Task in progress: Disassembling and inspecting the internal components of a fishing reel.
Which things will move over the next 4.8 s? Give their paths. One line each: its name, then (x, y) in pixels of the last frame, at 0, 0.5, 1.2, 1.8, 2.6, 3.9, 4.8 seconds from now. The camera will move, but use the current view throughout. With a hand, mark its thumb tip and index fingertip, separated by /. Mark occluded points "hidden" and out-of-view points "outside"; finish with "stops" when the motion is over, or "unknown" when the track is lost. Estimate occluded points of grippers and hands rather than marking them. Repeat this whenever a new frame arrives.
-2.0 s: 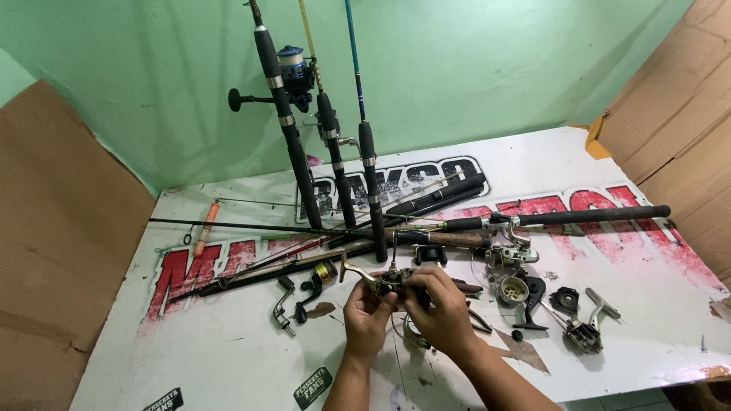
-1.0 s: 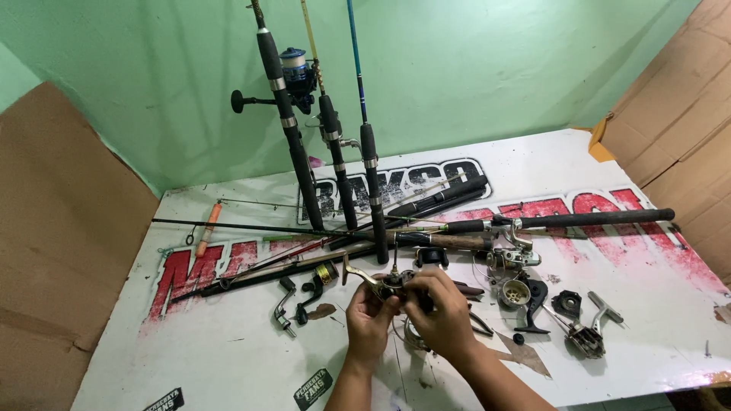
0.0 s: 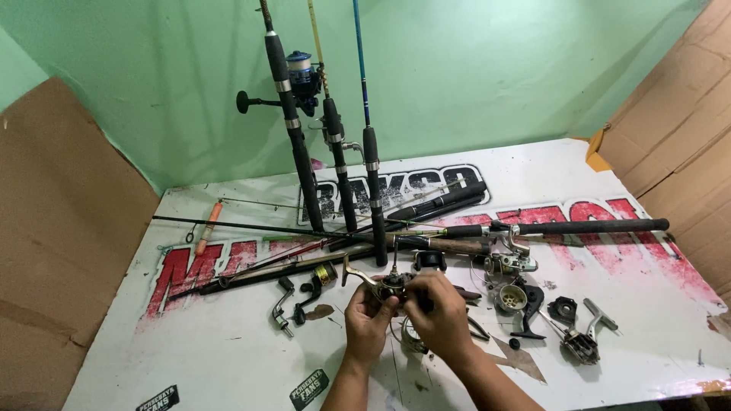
silver spinning reel body: (388, 285) (387, 283) (389, 284) (392, 289) (390, 286) (392, 283) (402, 275)
small dark cloth: (423, 300) (421, 300) (424, 298) (427, 300) (423, 304) (424, 301) (438, 285)
left hand: (395, 301)/(386, 280) (393, 299)/(384, 277) (397, 297)/(385, 278) (405, 304)/(391, 281) (401, 301)/(388, 278) (402, 299)/(386, 273) (410, 290)/(399, 271)
right hand: (411, 295)/(410, 285) (409, 298)/(409, 285) (413, 292)/(410, 284) (415, 290)/(411, 285) (409, 295)/(406, 289) (410, 290)/(408, 284) (423, 279)/(422, 272)

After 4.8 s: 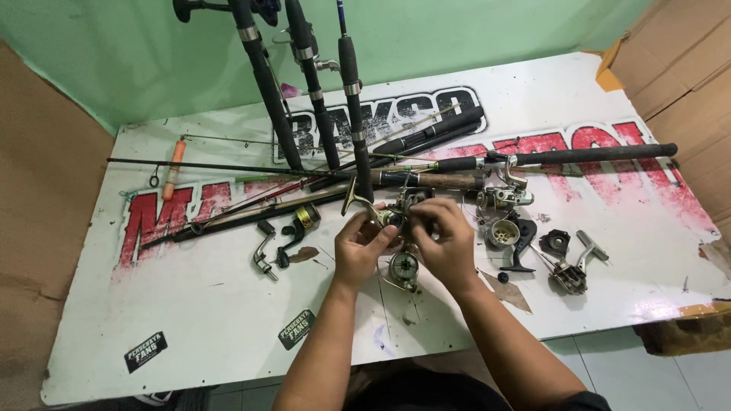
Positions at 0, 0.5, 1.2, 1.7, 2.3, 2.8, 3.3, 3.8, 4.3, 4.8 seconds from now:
small dark cloth: (427, 226) (412, 231) (416, 233) (414, 242) (414, 242) (417, 233) (419, 233) (415, 238) (415, 236) (418, 230)
left hand: (398, 231)/(387, 212) (384, 225)/(375, 202) (389, 228)/(377, 207) (391, 229)/(377, 206) (397, 237)/(378, 208) (390, 232)/(378, 207) (381, 228)/(374, 205) (377, 227)/(361, 206) (388, 227)/(379, 199) (382, 231)/(373, 198)
right hand: (412, 220)/(410, 213) (399, 224)/(395, 217) (401, 229)/(401, 219) (399, 231)/(397, 222) (396, 232)/(391, 222) (404, 226)/(403, 216) (407, 226)/(405, 219) (404, 233)/(405, 224) (400, 230)/(401, 223) (407, 230)/(405, 217)

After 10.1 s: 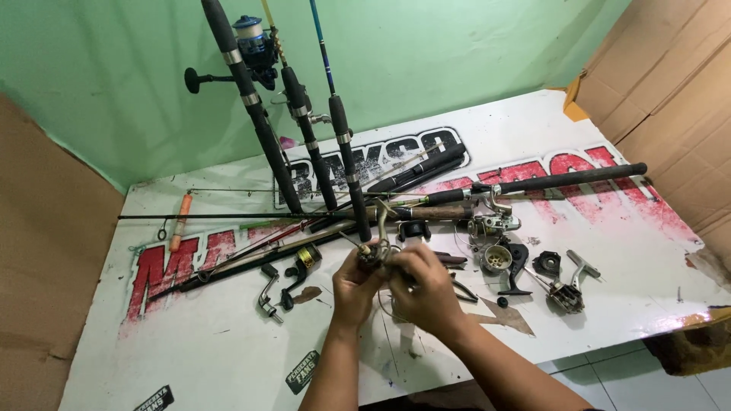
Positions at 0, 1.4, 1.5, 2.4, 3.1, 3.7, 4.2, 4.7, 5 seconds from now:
small dark cloth: (407, 279) (409, 278) (410, 278) (407, 269) (415, 259) (416, 260) (416, 269) (406, 281) (408, 282)
left hand: (392, 270)/(381, 242) (383, 268)/(378, 243) (379, 268)/(375, 243) (378, 268)/(378, 244) (375, 270)/(382, 247) (380, 270)/(385, 240) (377, 260)/(368, 239) (379, 264)/(368, 237) (382, 265)/(374, 240)
right hand: (391, 270)/(387, 261) (393, 277)/(387, 264) (394, 274)/(388, 261) (392, 266)/(387, 254) (401, 259)/(398, 248) (396, 258)/(407, 248) (394, 262)/(402, 252) (389, 274)/(388, 265) (390, 273)/(390, 265)

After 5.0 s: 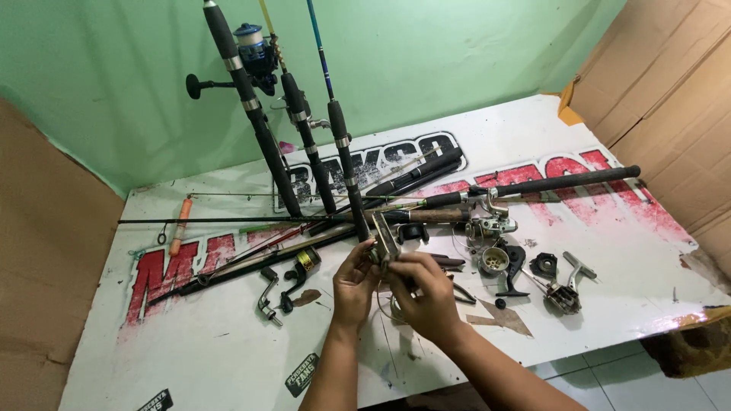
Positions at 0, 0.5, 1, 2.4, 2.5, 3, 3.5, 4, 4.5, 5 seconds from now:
small dark cloth: (408, 283) (410, 281) (417, 264) (406, 275) (405, 278) (406, 271) (408, 273) (409, 270) (405, 276) (405, 277)
right hand: (390, 274)/(389, 266) (390, 272)/(390, 264) (395, 255)/(399, 248) (389, 267)/(388, 258) (387, 270)/(385, 261) (393, 269)/(391, 257) (394, 266)/(391, 257) (396, 264)/(392, 254) (391, 272)/(389, 261) (389, 270)/(386, 260)

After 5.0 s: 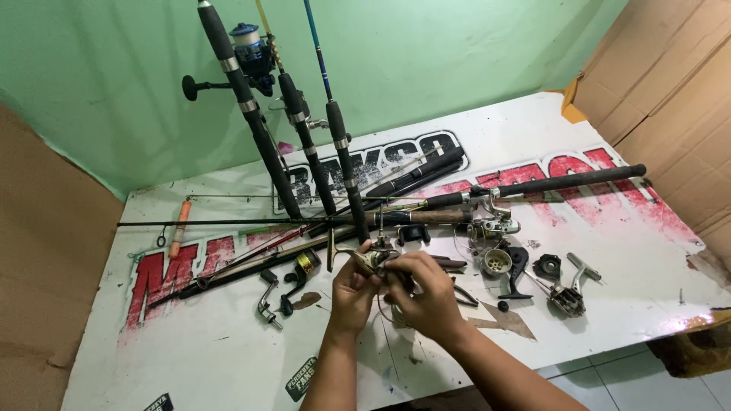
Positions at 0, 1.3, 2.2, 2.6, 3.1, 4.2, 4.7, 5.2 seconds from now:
small dark cloth: (404, 281) (407, 278) (405, 278) (410, 271) (412, 270) (410, 274) (420, 268) (412, 270)
left hand: (381, 278)/(370, 245) (383, 274)/(375, 242) (382, 273)/(373, 242) (382, 274)/(374, 241) (387, 276)/(372, 244) (401, 281)/(393, 249) (385, 273)/(379, 244) (382, 274)/(371, 246)
right hand: (389, 274)/(385, 264) (390, 271)/(388, 262) (388, 272)/(385, 264) (395, 264)/(392, 255) (400, 262)/(397, 252) (394, 264)/(391, 255) (405, 262)/(402, 252) (397, 264)/(395, 254)

